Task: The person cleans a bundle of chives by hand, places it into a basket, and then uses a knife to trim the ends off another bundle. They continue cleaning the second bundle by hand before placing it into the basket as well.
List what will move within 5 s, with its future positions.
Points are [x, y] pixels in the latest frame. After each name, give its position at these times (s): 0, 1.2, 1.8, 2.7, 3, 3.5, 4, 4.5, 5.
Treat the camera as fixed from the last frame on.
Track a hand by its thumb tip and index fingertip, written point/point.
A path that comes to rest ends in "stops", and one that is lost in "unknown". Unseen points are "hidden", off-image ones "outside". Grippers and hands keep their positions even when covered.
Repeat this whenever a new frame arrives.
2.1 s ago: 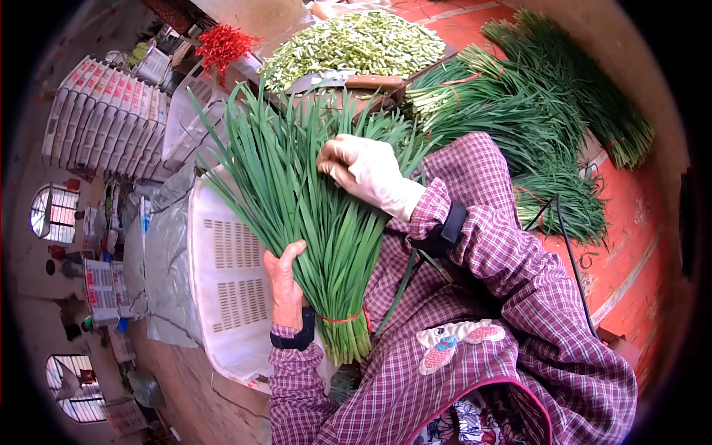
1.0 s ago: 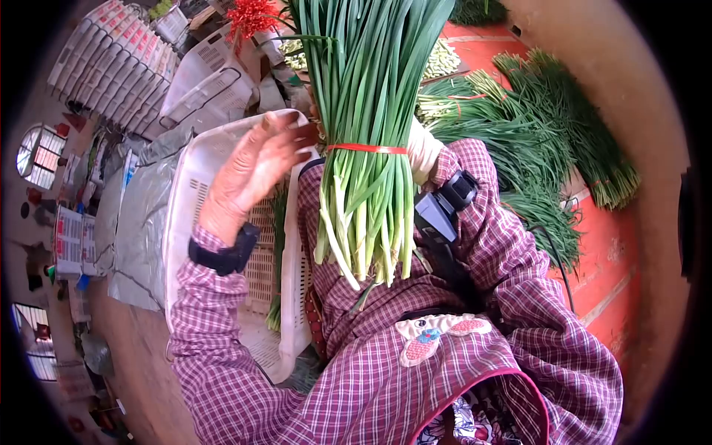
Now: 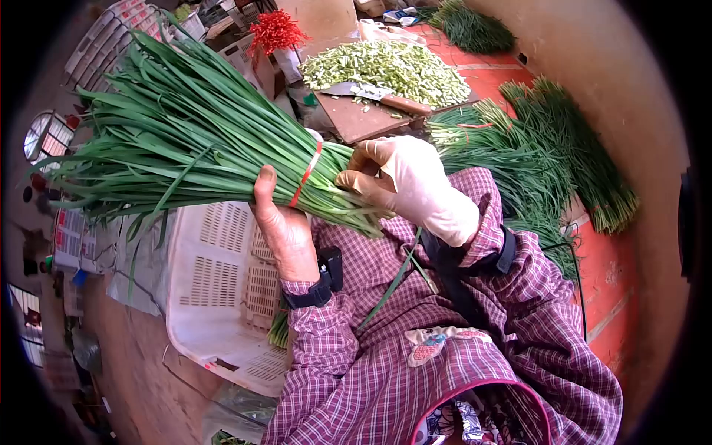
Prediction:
chive bundle with red tie: [222, 150] [190, 218] [194, 215] [200, 213] [202, 202] [200, 206] [210, 201] [211, 206] [219, 160]
left hand: [264, 166]/[264, 147] [197, 227]/[207, 199] [200, 231]/[210, 200] [203, 224]/[215, 195] [217, 219]/[220, 193] [232, 219]/[223, 195] [236, 216]/[231, 190] [229, 221]/[235, 194] [289, 194]/[278, 174]
right hand: [349, 179]/[360, 175] [374, 167]/[375, 159] [398, 154]/[397, 145] [407, 162]/[402, 160] [365, 185]/[373, 175] [387, 155]/[379, 162] [377, 161]/[387, 157] [421, 160]/[426, 154] [320, 248]/[312, 133]

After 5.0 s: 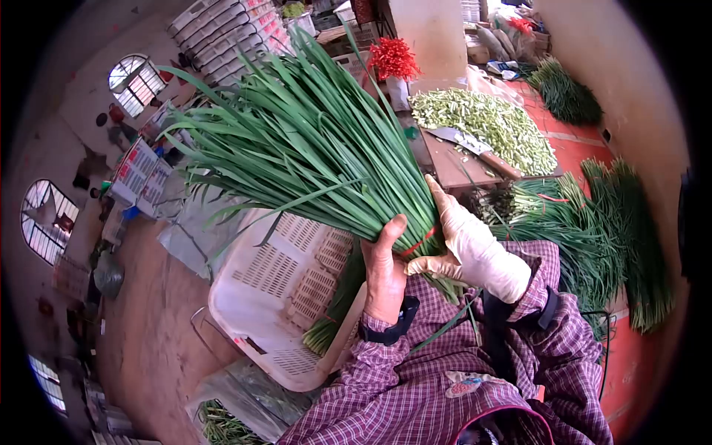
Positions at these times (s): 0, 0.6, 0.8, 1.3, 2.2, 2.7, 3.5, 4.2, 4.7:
chive bundle with red tie: [339, 167] [355, 171] [344, 209] [292, 191] [328, 274] [342, 281] [339, 254] stops
left hand: [397, 219]/[386, 197] [305, 250]/[336, 213] [310, 247]/[353, 221] [284, 205]/[286, 191] [321, 308]/[304, 286] [341, 317]/[326, 298] [368, 252]/[366, 250] [380, 208]/[383, 202] [379, 244]/[376, 239]
right hand: [412, 273]/[434, 173] [423, 233]/[395, 212] [412, 242]/[386, 247] [401, 218]/[399, 208] [487, 194]/[488, 189] [497, 201]/[497, 195] [520, 202]/[517, 199] [520, 211]/[518, 208] [525, 212]/[523, 208]

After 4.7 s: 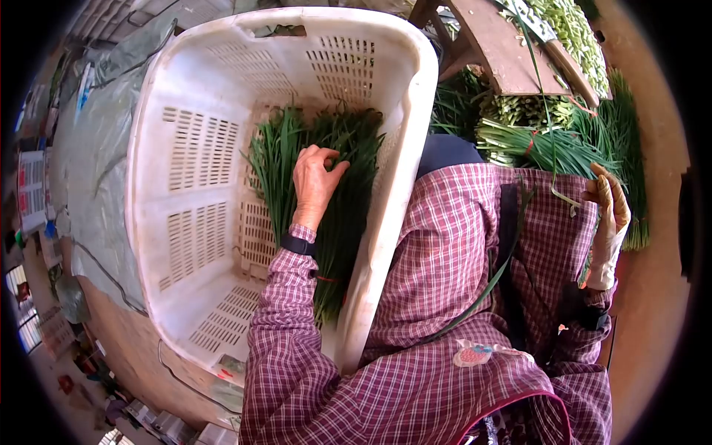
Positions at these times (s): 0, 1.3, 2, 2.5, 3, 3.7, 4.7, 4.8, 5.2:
left hand: [341, 160]/[335, 153] [335, 160]/[337, 146] [334, 158]/[331, 150] [324, 130]/[324, 131] [349, 112]/[352, 109] [348, 147]/[351, 143] [480, 246]/[488, 190] [441, 231]/[450, 164] [281, 115]/[278, 115]
right hand: [603, 179]/[596, 163] [586, 171]/[579, 157] [585, 171]/[578, 157] [586, 171]/[579, 157] [586, 171]/[579, 157] [583, 167]/[576, 155] [580, 166]/[574, 153] [582, 165]/[576, 154] [625, 190]/[618, 176]

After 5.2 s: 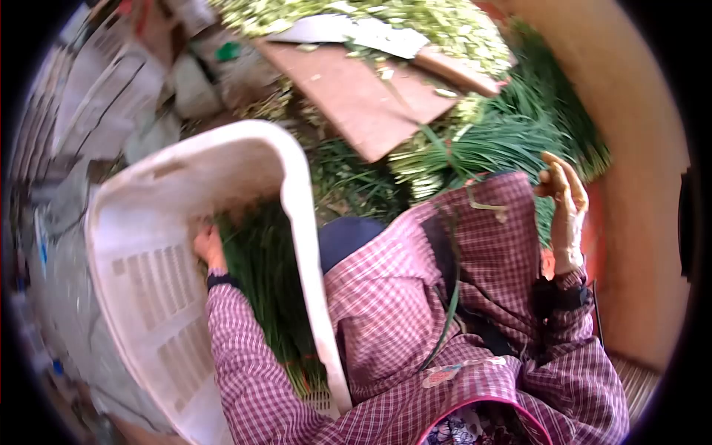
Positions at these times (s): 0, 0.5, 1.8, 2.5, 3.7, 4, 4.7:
chive bundle with red tie: [489, 150] [489, 150] [555, 168] hidden [255, 150] [244, 163] [234, 157]
knife with wooden handle: [400, 47] [400, 47] [400, 47] hidden [540, 39] [487, 76] [521, 60]
left hand: [213, 221]/[211, 221] [209, 213]/[205, 208] [299, 256]/[275, 201] unknown
right hand: [556, 166]/[544, 153] [556, 174]/[547, 165] [579, 188]/[583, 162] unknown

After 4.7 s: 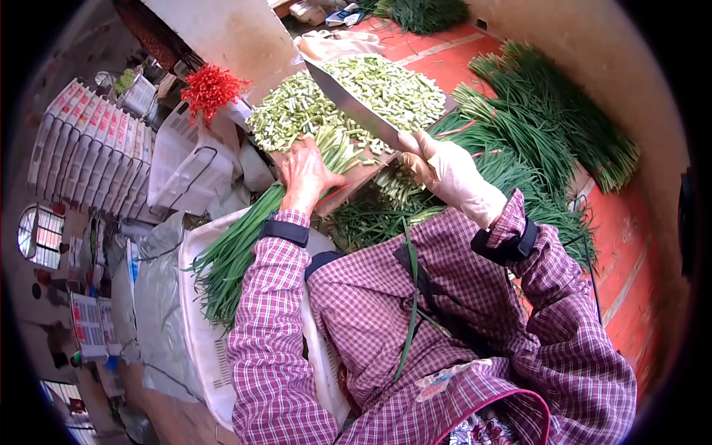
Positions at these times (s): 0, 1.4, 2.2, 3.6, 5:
chive bundle with red tie: [264, 214] [269, 204] [270, 201] [236, 250] [334, 314]
knife with wooden handle: [376, 122] [369, 146] [360, 157] [342, 114] [342, 114]
left hand: [340, 179]/[304, 138] [333, 172]/[317, 145] [335, 171]/[315, 140] [289, 375]/[236, 324] [338, 359]/[326, 330]
right hand: [403, 154]/[406, 141] [394, 159]/[396, 161] [372, 172]/[373, 165] [257, 255]/[252, 220] [385, 292]/[388, 277]

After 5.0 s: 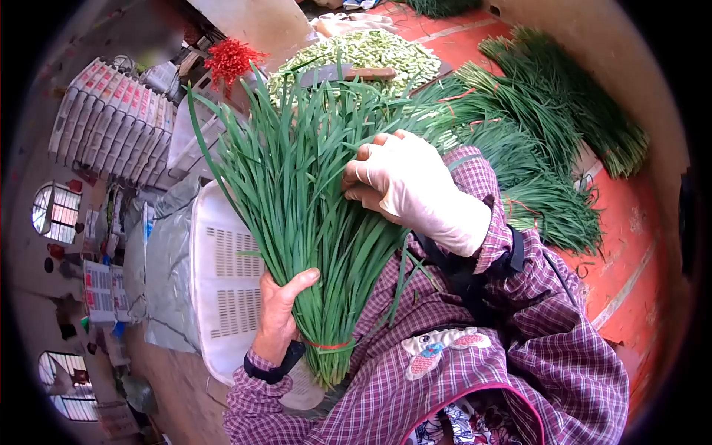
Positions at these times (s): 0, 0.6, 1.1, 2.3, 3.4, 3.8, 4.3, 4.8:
chive bundle with red tie: [315, 228] [332, 240] [328, 241] [336, 237] [327, 236] [346, 231] [351, 234] [366, 222]
left hand: [314, 272]/[308, 247] [319, 282]/[307, 256] [321, 282]/[308, 256] [322, 283]/[310, 259] [327, 277]/[320, 257] [346, 279]/[336, 260] [359, 275]/[351, 261] [365, 277]/[358, 264]
right hand: [356, 194]/[358, 180] [409, 140]/[399, 134] [376, 194]/[374, 187] [395, 119]/[391, 117] [390, 157]/[383, 151] [392, 87]/[386, 86] [300, 147]/[305, 145] [316, 75]/[320, 78]

